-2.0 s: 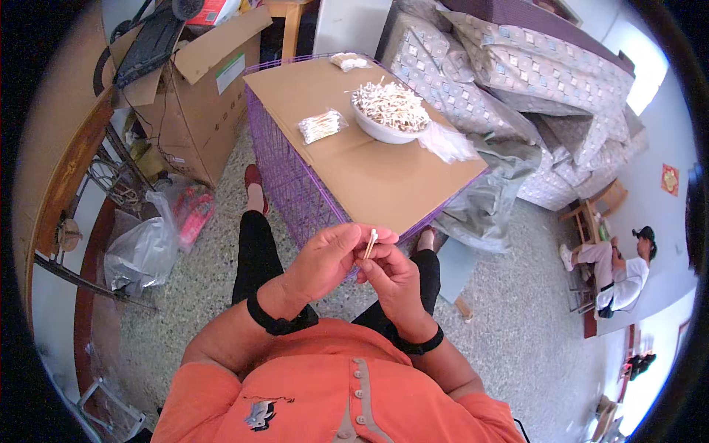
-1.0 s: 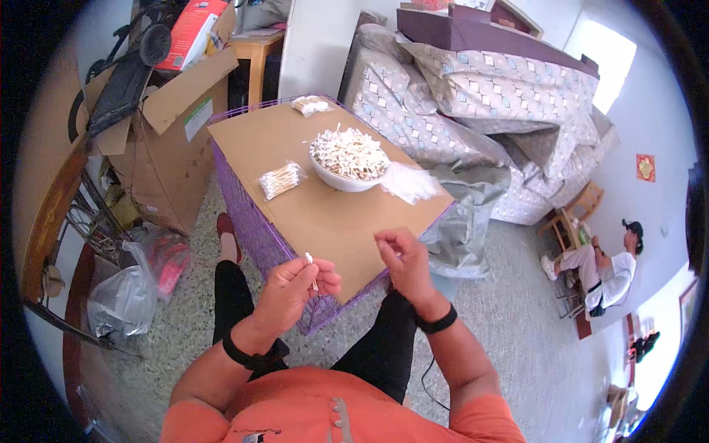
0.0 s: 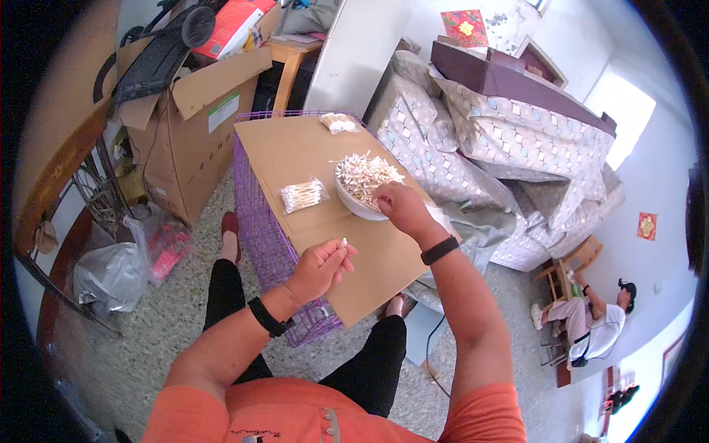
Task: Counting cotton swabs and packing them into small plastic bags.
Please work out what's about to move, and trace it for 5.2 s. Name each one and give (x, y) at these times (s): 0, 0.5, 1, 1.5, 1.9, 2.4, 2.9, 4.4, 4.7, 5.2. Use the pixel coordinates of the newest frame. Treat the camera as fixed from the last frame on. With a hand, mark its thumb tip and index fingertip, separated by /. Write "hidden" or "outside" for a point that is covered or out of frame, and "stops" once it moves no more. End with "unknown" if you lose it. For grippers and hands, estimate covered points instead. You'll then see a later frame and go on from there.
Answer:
bunch of cotton swabs: (343, 244) (336, 239) (335, 248) (337, 251) (340, 255) (345, 261) (340, 256) (262, 247) (263, 250) (267, 244)
purple wire cage: (266, 233) (266, 233) (266, 233) (266, 233) (266, 233) (266, 233) (266, 233) (266, 233) (290, 284) (297, 303)
single cotton swab: hidden (376, 251) (357, 258) (354, 260) (363, 267) (371, 267) (356, 264) hidden hidden hidden
left hand: (345, 250)/(353, 256) (340, 247)/(349, 244) (351, 259)/(355, 256) (353, 258)/(359, 255) (352, 259)/(357, 260) (358, 276)/(355, 274) (354, 263)/(358, 264) (275, 248)/(282, 244) (280, 251)/(269, 238) (276, 245)/(272, 231)
right hand: (378, 203)/(376, 202) (392, 257)/(393, 253) (370, 268)/(367, 263) (356, 272)/(353, 267) (362, 272)/(366, 271) (365, 273)/(366, 270) (350, 274)/(354, 276) (449, 264)/(453, 259) (455, 243)/(464, 244) (454, 239)/(453, 239)

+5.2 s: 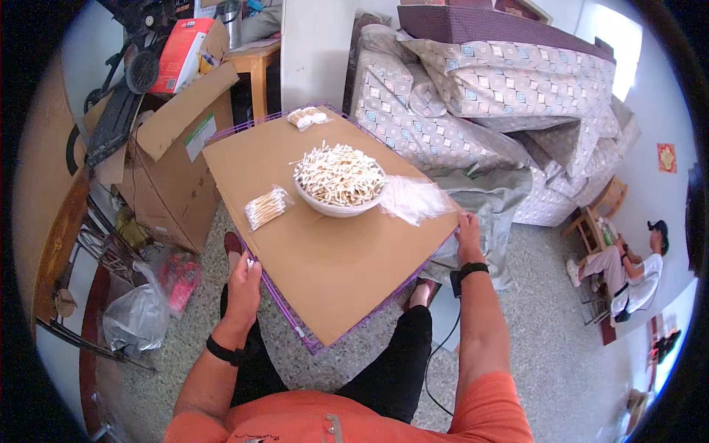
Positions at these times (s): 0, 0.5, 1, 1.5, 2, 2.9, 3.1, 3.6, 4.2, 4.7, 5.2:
bunch of cotton swabs: (250, 264) (237, 252) (227, 243) (220, 236) (220, 229) (171, 209) (250, 209) (340, 220) (334, 246) (340, 255) (338, 262)
purple wire cage: (294, 318) (338, 332) (371, 321) (372, 336) (360, 336) (368, 328) stops
flat cardboard sheet: (327, 219) (326, 223) (333, 228) (342, 229) (342, 221) stops
stack of empty plastic bags: (417, 199) (416, 207) (424, 219) (428, 233) (427, 242) stops
single cotton swab: hidden hidden hidden hidden hidden hidden hidden hidden hidden (400, 205) (378, 263)
left hand: (257, 264)/(254, 250) (245, 255)/(251, 242) (237, 245)/(247, 236) (230, 236)/(240, 231) (228, 228)/(238, 222) (184, 206)/(202, 203) (259, 205)/(295, 200) (348, 218)/(372, 217) (348, 242)/(360, 246) (354, 254)/(365, 256) (360, 266)/(367, 254)
right hand: (461, 213)/(462, 213) (463, 225)/(461, 226) (467, 246)/(467, 243) (473, 273)/(470, 270) (471, 293)/(472, 291) (495, 269)/(495, 260) (456, 260)/(454, 246) (403, 241)/(396, 236) (375, 204)/(379, 193) (408, 208)/(410, 198) (391, 279)/(388, 276)

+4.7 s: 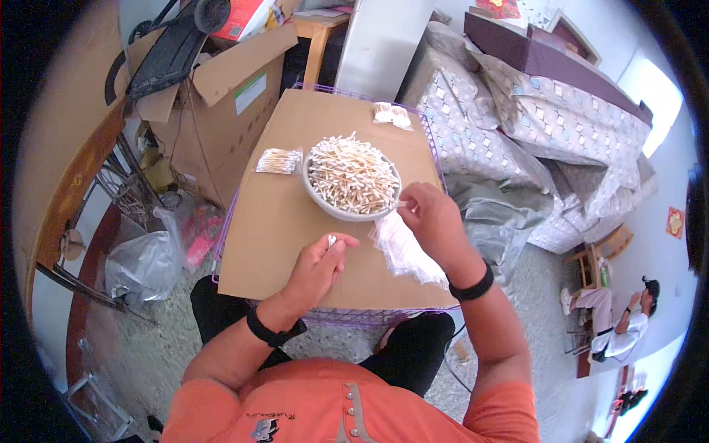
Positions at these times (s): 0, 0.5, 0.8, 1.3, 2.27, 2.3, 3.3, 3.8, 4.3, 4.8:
bunch of cotton swabs: (331, 240) (327, 247) (322, 249) (322, 260) (330, 260) (330, 260) (326, 262) (337, 261) (337, 265) (331, 266)
single cotton swab: (397, 206) (365, 256) (356, 258) (349, 265) (364, 274) (360, 274) (350, 269) (351, 268) hidden hidden
left hand: (343, 242)/(354, 246) (346, 255)/(356, 245) (342, 252)/(353, 245) (348, 265)/(353, 261) (354, 270)/(357, 270) (352, 267)/(357, 267) (349, 268)/(354, 265) (349, 260)/(364, 262) (349, 273)/(357, 275) (344, 271)/(349, 279)
right hand: (404, 211)/(408, 201) (374, 273)/(372, 269) (362, 275)/(363, 271) (359, 275)/(364, 271) (364, 277)/(364, 276) (363, 277)/(362, 277) (353, 282)/(359, 279) (356, 282)/(359, 276) (367, 284)/(367, 258) (392, 294)/(391, 252)

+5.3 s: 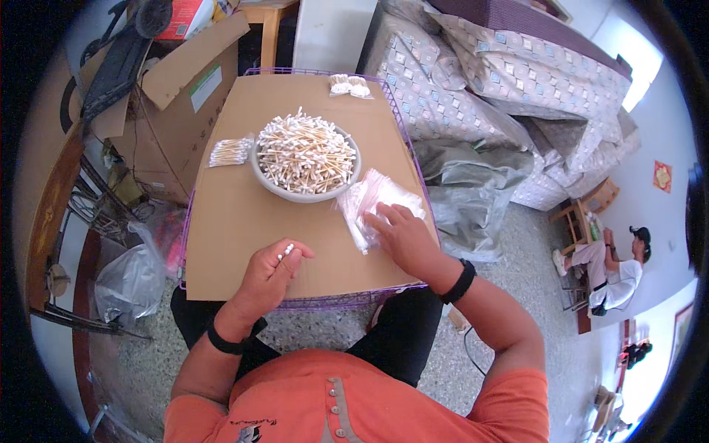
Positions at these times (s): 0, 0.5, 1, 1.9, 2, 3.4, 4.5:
bunch of cotton swabs: (286, 251) (288, 252) (287, 252) (292, 252) (292, 252) (277, 238) (295, 262)
stack of empty plastic bags: (379, 207) (378, 201) (387, 189) stops
left hand: (300, 251)/(310, 259) (301, 253)/(311, 260) (301, 252)/(311, 257) (304, 253)/(315, 257) (304, 253)/(315, 257) (301, 236)/(314, 229) (317, 263)/(315, 262)
right hand: (384, 240)/(370, 216) (365, 238)/(369, 204) (382, 213)/(383, 207) (361, 183)/(364, 175) (357, 180)/(360, 172) (333, 255)/(328, 253) (333, 257)/(332, 254)

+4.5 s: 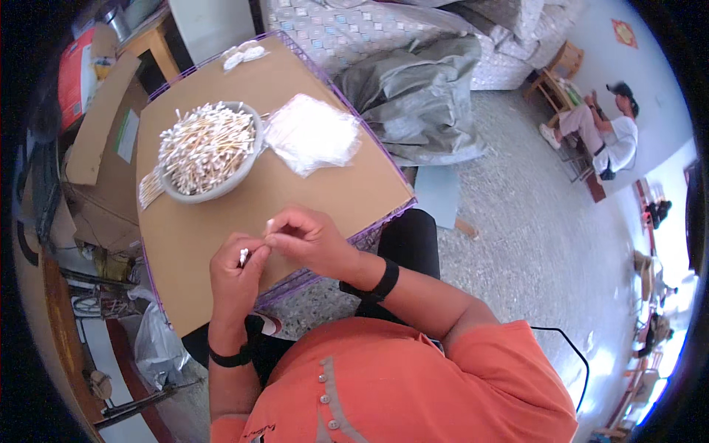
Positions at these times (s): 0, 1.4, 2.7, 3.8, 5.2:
bunch of cotton swabs: (244, 257) (207, 256) (242, 243) (224, 252) (241, 252)
single cotton swab: (269, 226) (243, 245) hidden hidden hidden
left hand: (265, 248)/(263, 247) (226, 242)/(235, 232) (248, 240)/(263, 230) (239, 240)/(249, 229) (269, 246)/(271, 244)
right hand: (274, 235)/(274, 232) (267, 255)/(269, 249) (222, 130)/(225, 119) (279, 246)/(279, 242) (279, 235)/(281, 232)

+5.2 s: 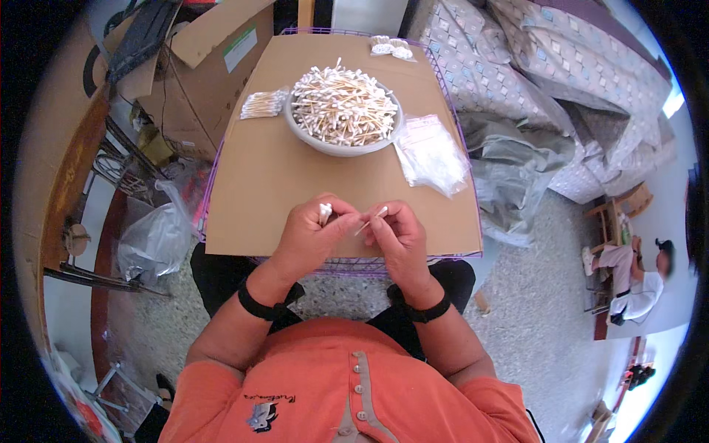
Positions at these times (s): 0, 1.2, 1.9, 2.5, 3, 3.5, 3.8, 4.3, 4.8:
bunch of cotton swabs: (325, 213) (330, 209) (325, 208) (346, 212) (349, 203) (310, 202) (310, 206) (306, 209) (302, 210)
single cotton swab: (371, 220) (347, 217) hidden hidden hidden hidden hidden hidden hidden
single cotton swab: hidden hidden hidden hidden hidden (357, 201) (355, 205) (347, 209) (343, 210)
left hand: (356, 223)/(356, 222) (348, 213)/(357, 205) (342, 209)/(363, 220) (356, 214)/(369, 216) (358, 212)/(377, 212) (342, 202)/(353, 193) (344, 206)/(353, 198) (341, 207)/(348, 202) (338, 210)/(345, 204)
right hand: (373, 219)/(375, 218) (351, 232)/(356, 227) (405, 148)/(405, 136) (362, 90)/(364, 82) (409, 104)/(409, 104) (368, 212)/(371, 209) (364, 218)/(365, 213) (358, 221)/(357, 219) (358, 222)/(360, 221)

